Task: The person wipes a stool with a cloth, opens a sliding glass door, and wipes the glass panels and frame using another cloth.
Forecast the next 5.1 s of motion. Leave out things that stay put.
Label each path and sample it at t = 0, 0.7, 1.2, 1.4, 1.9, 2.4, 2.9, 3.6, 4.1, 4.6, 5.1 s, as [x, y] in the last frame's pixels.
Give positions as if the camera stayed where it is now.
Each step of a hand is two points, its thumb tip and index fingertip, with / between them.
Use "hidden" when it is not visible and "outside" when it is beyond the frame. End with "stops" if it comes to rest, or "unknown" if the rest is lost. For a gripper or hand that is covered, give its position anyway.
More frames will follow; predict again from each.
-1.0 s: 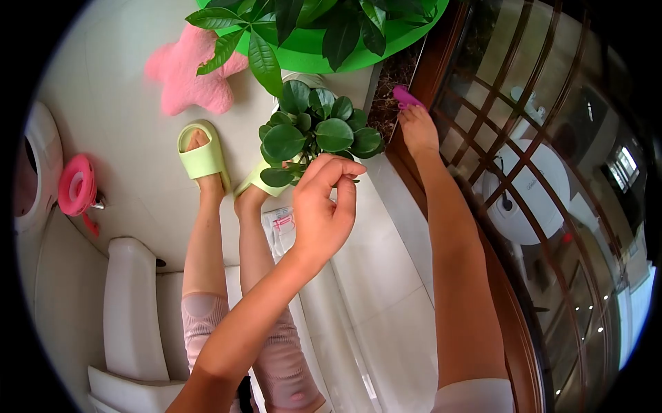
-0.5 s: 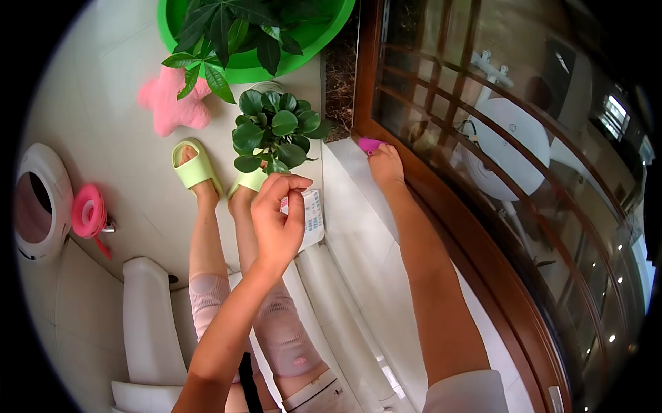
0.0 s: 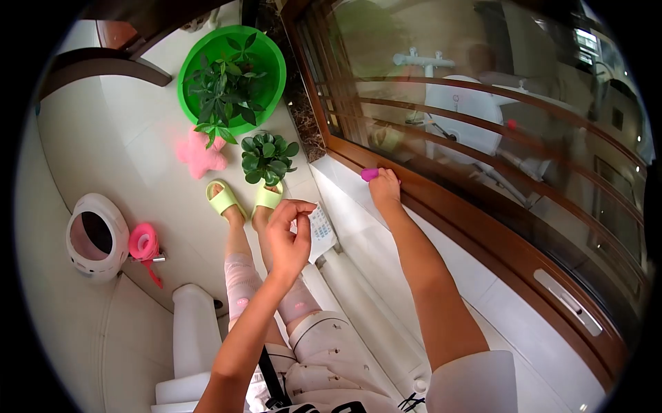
magenta cleaning cloth: [370, 174] [321, 158] [344, 138] [376, 151] [535, 273] outside hidden hidden hidden hidden hidden
left hand: [301, 215]/[311, 210] [276, 252]/[285, 247] [289, 239]/[297, 235] [303, 252]/[313, 248] [335, 378]/[348, 376] outside unknown
right hand: [374, 184]/[376, 187] [325, 158]/[325, 155] [354, 140]/[355, 132] [383, 158]/[384, 148] [538, 287]/[541, 264] outside unknown

